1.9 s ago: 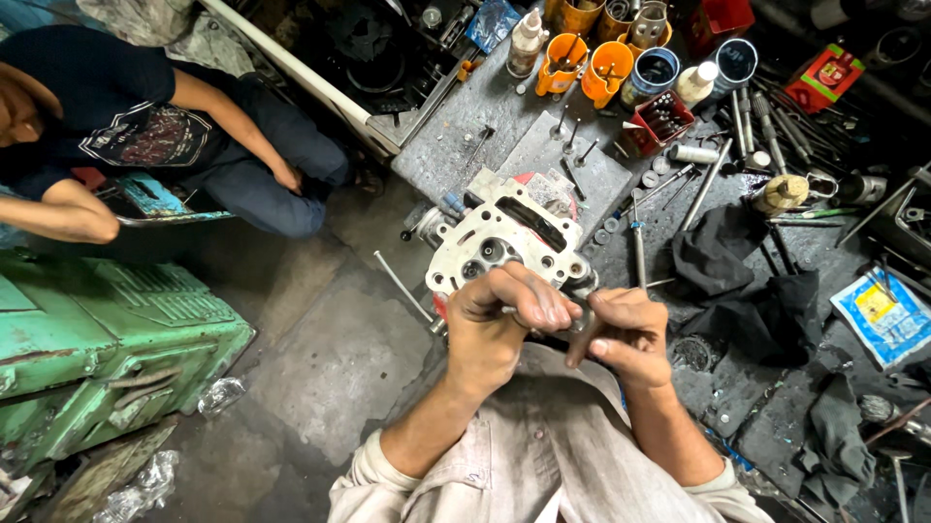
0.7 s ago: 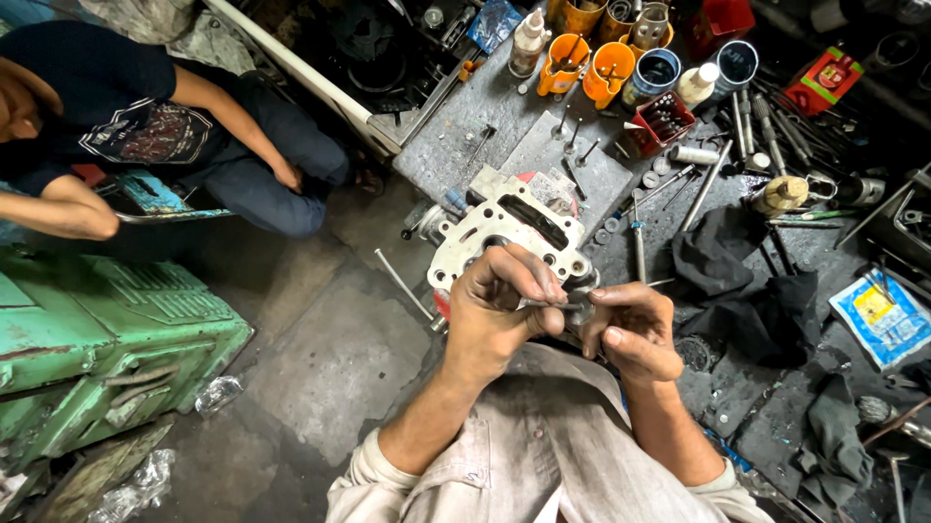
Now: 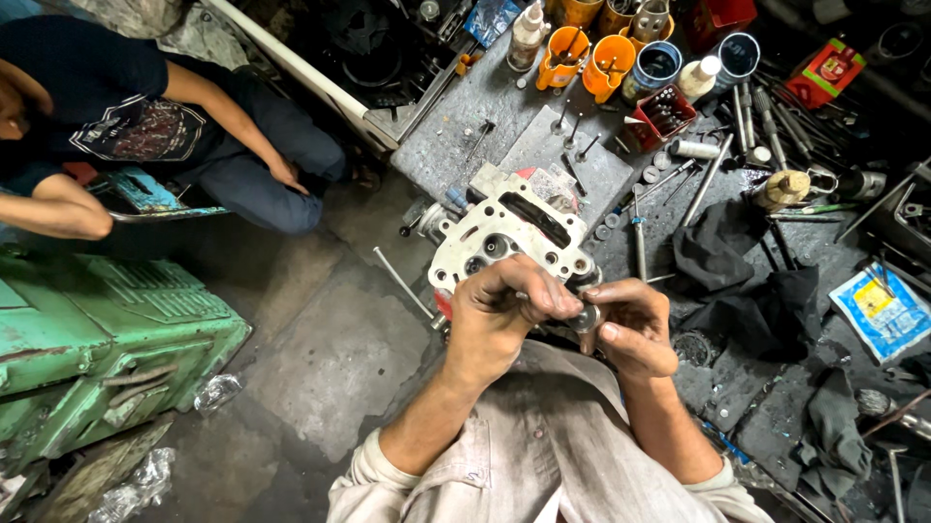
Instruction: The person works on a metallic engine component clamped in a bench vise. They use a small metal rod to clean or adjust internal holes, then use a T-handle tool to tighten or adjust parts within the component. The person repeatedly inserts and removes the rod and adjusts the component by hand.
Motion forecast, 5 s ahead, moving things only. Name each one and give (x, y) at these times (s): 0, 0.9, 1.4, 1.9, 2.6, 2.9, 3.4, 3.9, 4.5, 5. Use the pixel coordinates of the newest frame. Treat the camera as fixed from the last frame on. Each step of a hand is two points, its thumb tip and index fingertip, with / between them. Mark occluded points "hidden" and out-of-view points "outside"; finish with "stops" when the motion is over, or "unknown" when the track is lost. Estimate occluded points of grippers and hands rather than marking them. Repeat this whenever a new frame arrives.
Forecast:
steel engine valve: (579, 314) (582, 322) (584, 320) (594, 322) (560, 327) (540, 329) (519, 340) (530, 324) (506, 243) (506, 248)
left hand: (554, 303)/(543, 304) (562, 319)/(541, 302) (569, 325)/(534, 298) (568, 312)/(550, 307) (516, 313)/(507, 323) (497, 315)/(493, 321) (542, 398)/(537, 404) (530, 382)/(529, 384) (430, 271)/(420, 243) (450, 245)/(460, 228)
right hand: (612, 332)/(597, 295) (618, 342)/(606, 304) (621, 342)/(610, 304) (623, 340)/(612, 303) (621, 255)/(603, 206) (623, 272)/(590, 232) (584, 346)/(602, 339) (549, 320)/(568, 297) (498, 264)/(510, 244) (495, 267)/(508, 254)

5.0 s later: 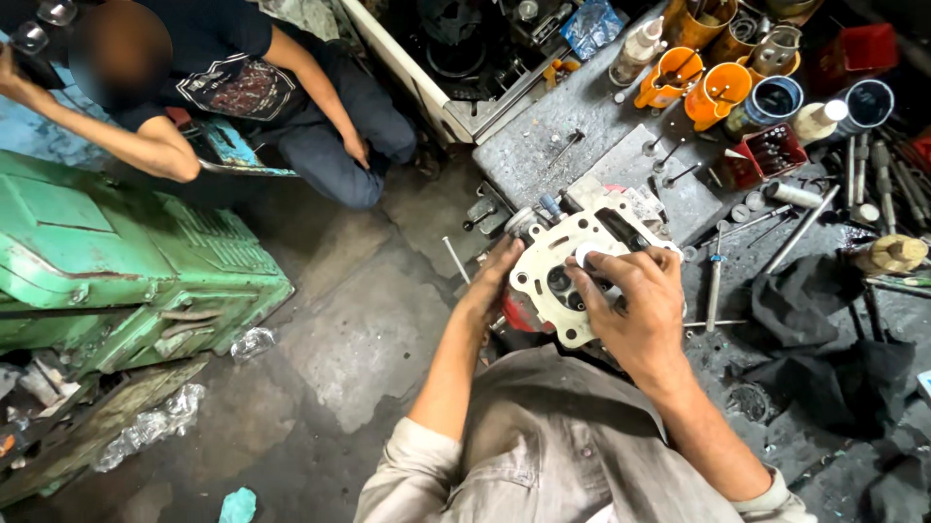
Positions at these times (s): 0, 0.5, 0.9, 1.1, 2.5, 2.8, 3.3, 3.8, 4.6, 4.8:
steel engine valve: (589, 257) (574, 277) (567, 280) (569, 280) (559, 285) (558, 283) stops
left hand: (516, 244)/(524, 229) (519, 234)/(537, 235) (527, 232)/(547, 237) (527, 230)/(545, 237) (530, 236)/(548, 238) (532, 235)/(550, 240) (532, 233)/(553, 242) (531, 229)/(549, 239) stops
right hand: (572, 275)/(593, 264) (587, 313)/(577, 288) (579, 316)/(574, 291) (570, 316)/(572, 293) (565, 310)/(566, 293) (561, 307)/(560, 287) stops

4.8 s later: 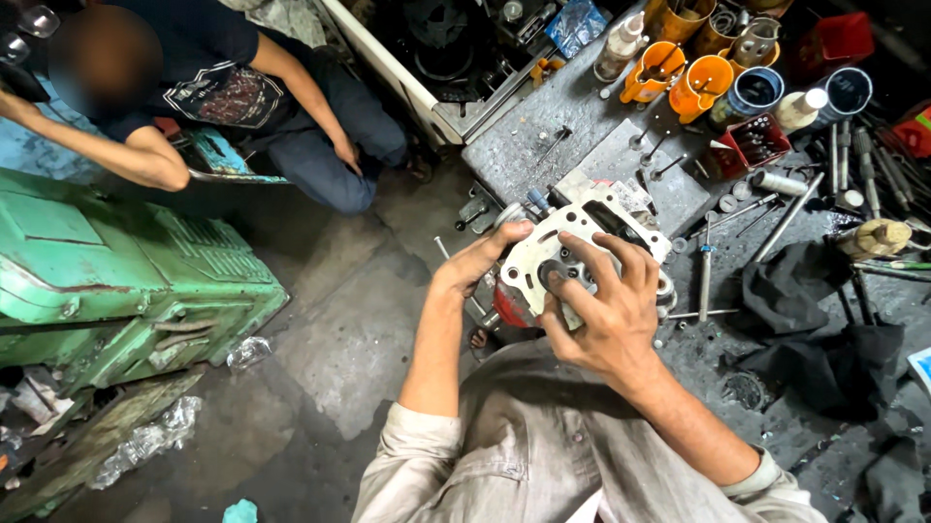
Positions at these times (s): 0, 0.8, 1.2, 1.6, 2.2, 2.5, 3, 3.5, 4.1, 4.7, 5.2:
left hand: (524, 226)/(540, 233) (520, 229)/(537, 236) (519, 230)/(534, 229) (521, 228)/(536, 232) (521, 228)/(537, 235) (520, 227)/(538, 235) (524, 228)/(530, 219) (523, 220)/(526, 208) (522, 234)/(537, 215) (498, 259)/(495, 222) (521, 245)/(519, 233)
right hand: (554, 299)/(555, 280) (551, 301)/(550, 282) (552, 298)/(551, 282) (545, 306)/(550, 282) (555, 300)/(553, 282) (553, 298)/(549, 280) (554, 293)/(557, 262) (564, 289)/(568, 236) (817, 241)/(852, 216) (733, 259)/(736, 244) (720, 248)/(715, 230)

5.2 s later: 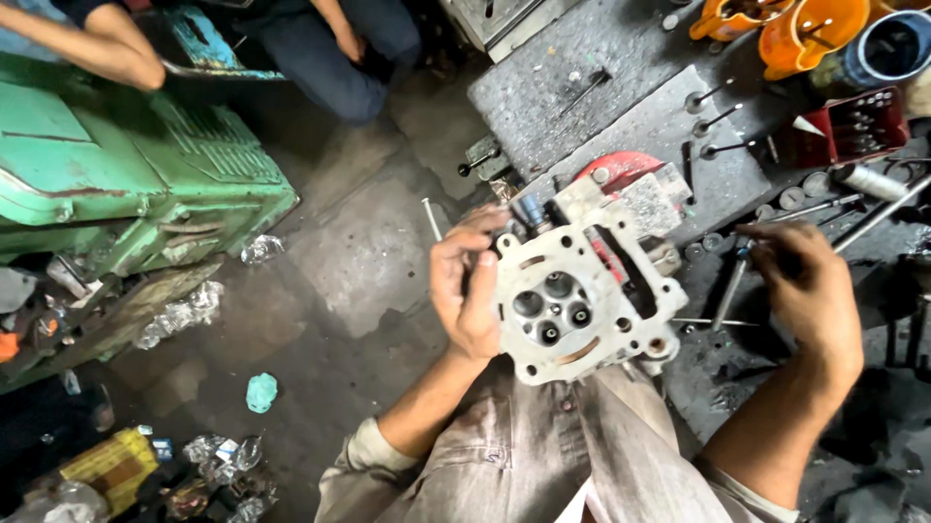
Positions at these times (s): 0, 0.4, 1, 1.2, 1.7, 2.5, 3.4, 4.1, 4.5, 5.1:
steel engine valve: hidden hidden (733, 185) (753, 170) stops
metal T-handle tool: (730, 288) (730, 288) (730, 288) (730, 288) (737, 266) (763, 404) (638, 501) outside outside outside
black cloth rag: (884, 421) (884, 421) (884, 421) (884, 421) (884, 421) (884, 421) outside (565, 472) (519, 464) (662, 440)
blue valve seat cutter: (743, 247) (743, 247) (743, 247) (743, 247) (746, 237) (808, 380) (656, 457) hidden hidden (494, 507)
left hand: (489, 255)/(486, 241) (493, 257)/(491, 253) (499, 245)/(504, 249) (495, 248)/(504, 254) (486, 251)/(496, 252) (587, 501)/(613, 422) (648, 522)/(652, 510) outside/(551, 520) outside outside/(484, 517)
right hand: (757, 252)/(756, 228) (798, 206)/(809, 193) (764, 177)/(771, 163) (841, 192)/(856, 185) (717, 283)/(741, 280) (729, 418)/(755, 400) outside outside/(578, 518) outside outside

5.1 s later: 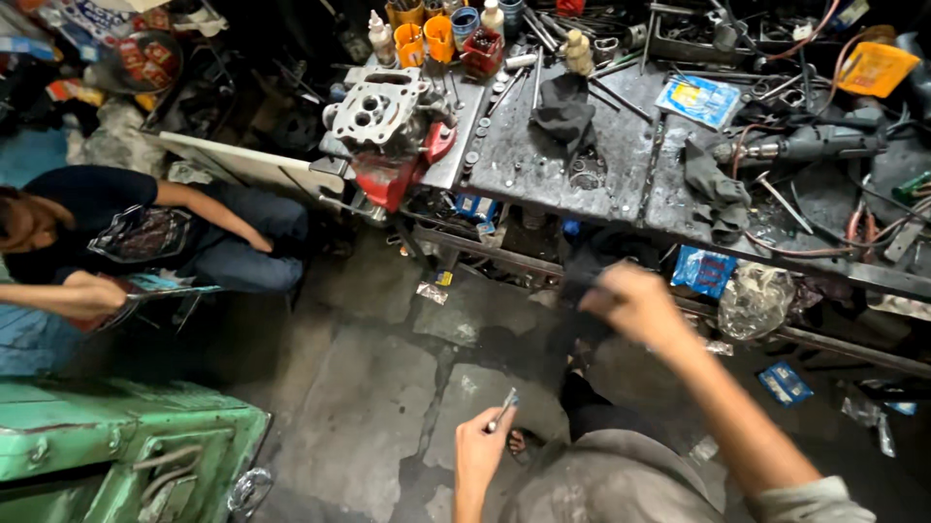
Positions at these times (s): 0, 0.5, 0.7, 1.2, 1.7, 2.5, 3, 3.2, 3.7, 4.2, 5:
metal T-handle tool: (500, 415) (496, 418) (512, 390) (563, 322) (632, 228) (612, 178) (579, 158) (589, 147) (560, 148) (544, 158) (544, 155)
black cloth rag: (589, 276) (702, 162) stops
blue valve seat cutter: (511, 400) (521, 399) (542, 387) (585, 329) (647, 243) (631, 197) (601, 183) (612, 166) (692, 31) hidden hidden
left hand: (507, 409)/(507, 411) (503, 417)/(507, 421) (486, 383)/(499, 393) (523, 310)/(532, 323) (592, 217)/(595, 233) (577, 171)/(584, 185) (551, 153)/(559, 169) (560, 153)/(565, 171) (547, 166)/(541, 173) (525, 163)/(524, 173) (527, 159)/(526, 171)
right hand: (592, 310)/(600, 295) (555, 367)/(542, 330) (540, 382)/(554, 392) (598, 340)/(588, 318) (651, 259)/(642, 244) (634, 200)/(625, 207) (605, 181)/(599, 190) (614, 162)/(609, 167) (693, 41)/(690, 36) (700, 45)/(703, 41) (690, 24)/(698, 22)

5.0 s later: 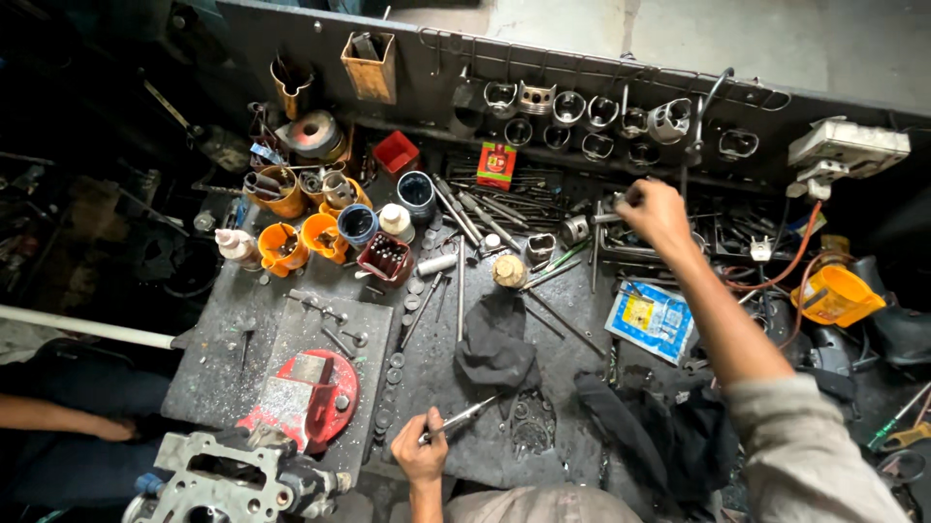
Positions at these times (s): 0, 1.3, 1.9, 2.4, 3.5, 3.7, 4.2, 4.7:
metal T-handle tool: (452, 424) (576, 513) outside outside outside outside outside outside
blue valve seat cutter: (620, 202) (631, 432) outside outside outside outside outside outside
left hand: (433, 410)/(433, 423) outside/(575, 504) outside outside outside outside outside outside
right hand: (621, 210)/(629, 204) (644, 425)/(633, 428) outside outside outside outside outside outside

